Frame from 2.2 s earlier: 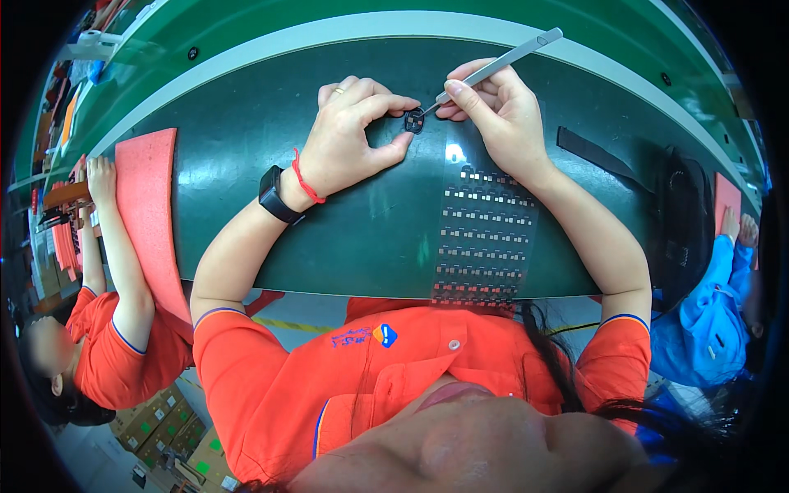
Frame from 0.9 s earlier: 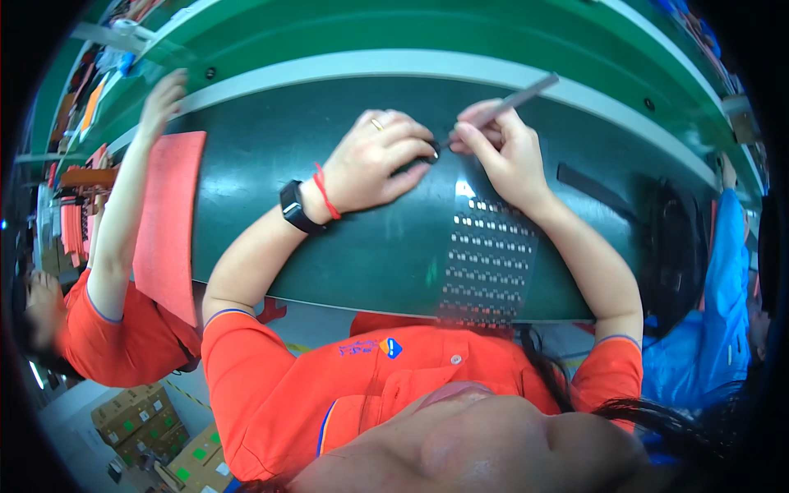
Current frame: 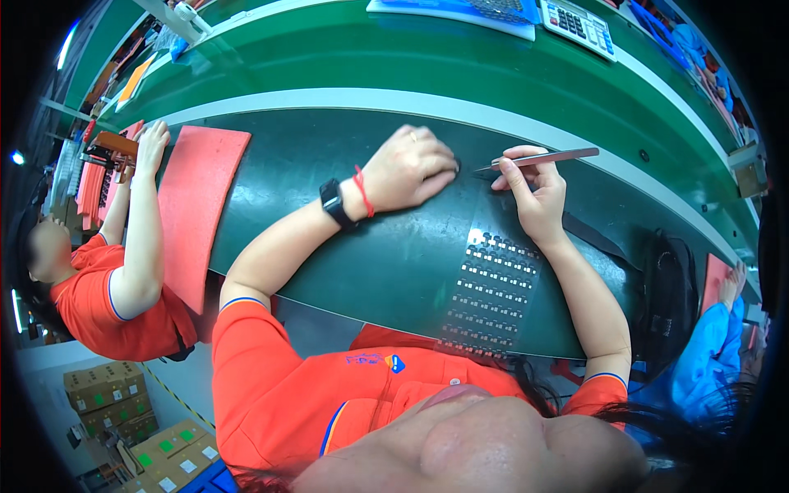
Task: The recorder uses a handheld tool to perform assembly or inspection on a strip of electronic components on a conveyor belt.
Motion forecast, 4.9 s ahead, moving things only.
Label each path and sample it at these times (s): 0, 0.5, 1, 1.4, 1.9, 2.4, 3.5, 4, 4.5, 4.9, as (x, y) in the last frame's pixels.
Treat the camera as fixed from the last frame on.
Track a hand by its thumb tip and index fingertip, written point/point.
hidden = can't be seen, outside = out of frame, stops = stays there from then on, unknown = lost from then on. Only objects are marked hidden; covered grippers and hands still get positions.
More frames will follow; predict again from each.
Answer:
metal tweezers: (538, 159) (528, 162) (526, 160) (527, 162) (527, 162) (527, 161) hidden (531, 157) (522, 162) (534, 160)
small black round component: (455, 164) (426, 137) (358, 82) stops
left hand: (449, 172)/(451, 166) (455, 73)/(449, 76) (112, 478)/(289, 406) (126, 481)/(280, 396) (133, 411)/(299, 383) outside/(263, 416) (166, 456)/(262, 404) (217, 313)/(314, 336) outside/(412, 37) (489, 67)/(487, 65)

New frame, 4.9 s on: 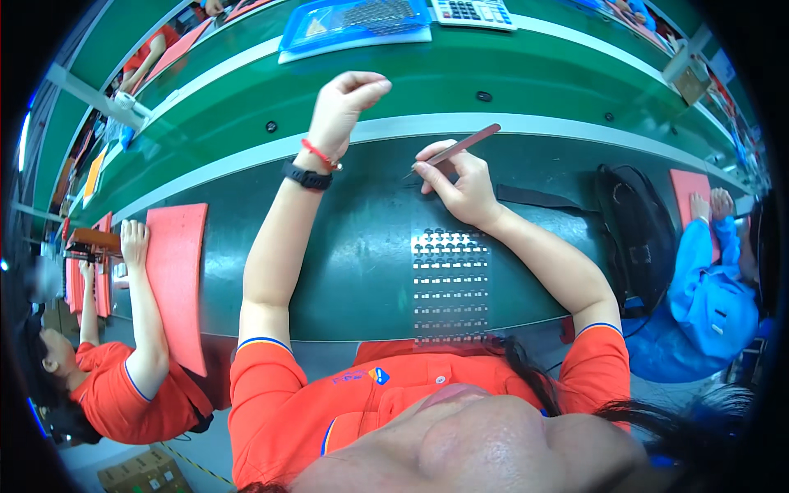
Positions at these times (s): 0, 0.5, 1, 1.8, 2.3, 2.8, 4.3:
metal tweezers: (452, 149) (499, 177) (490, 163) (475, 183) (476, 182) (474, 181) (434, 163)
small black round component: (485, 96) (474, 97) (405, 143) hidden hidden hidden hidden
left hand: (386, 82)/(386, 80) (483, 103)/(474, 82) (427, 150)/(416, 138) (416, 275)/(430, 244) stops
right hand: (424, 167)/(424, 158) (468, 191)/(467, 182) (470, 177)/(467, 169) (453, 205)/(449, 197) (455, 201)/(453, 193) (457, 197)/(453, 192) (411, 183)/(409, 176)

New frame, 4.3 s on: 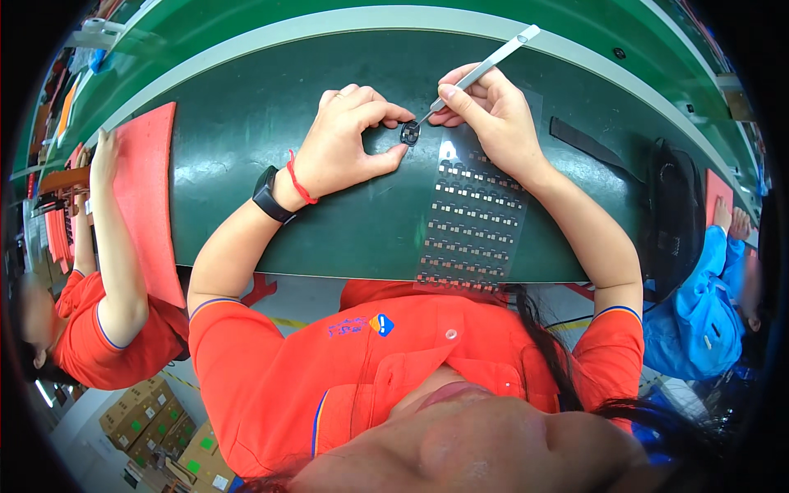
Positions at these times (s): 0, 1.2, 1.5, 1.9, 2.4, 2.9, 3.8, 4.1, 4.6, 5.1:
metal tweezers: (481, 70) (480, 76) (482, 77) (480, 80) (488, 58) (542, 82) (531, 93) (542, 87) (560, 77) (549, 86)
small black round component: hidden (412, 132) (412, 134) (412, 139) (421, 134) outside hidden hidden outside outside
small black round component: (619, 53) (619, 53) (619, 53) (619, 53) (619, 53) (619, 53) (619, 53) (619, 53) (619, 53) (541, 9)
right hand: (447, 88)/(444, 79) (443, 95)/(442, 85) (442, 99)/(442, 88) (440, 106)/(440, 93) (453, 85)/(449, 70) (514, 87)/(510, 81) (498, 109)/(498, 101) (511, 94)/(508, 89) (530, 79)/(530, 75) (511, 96)/(514, 90)

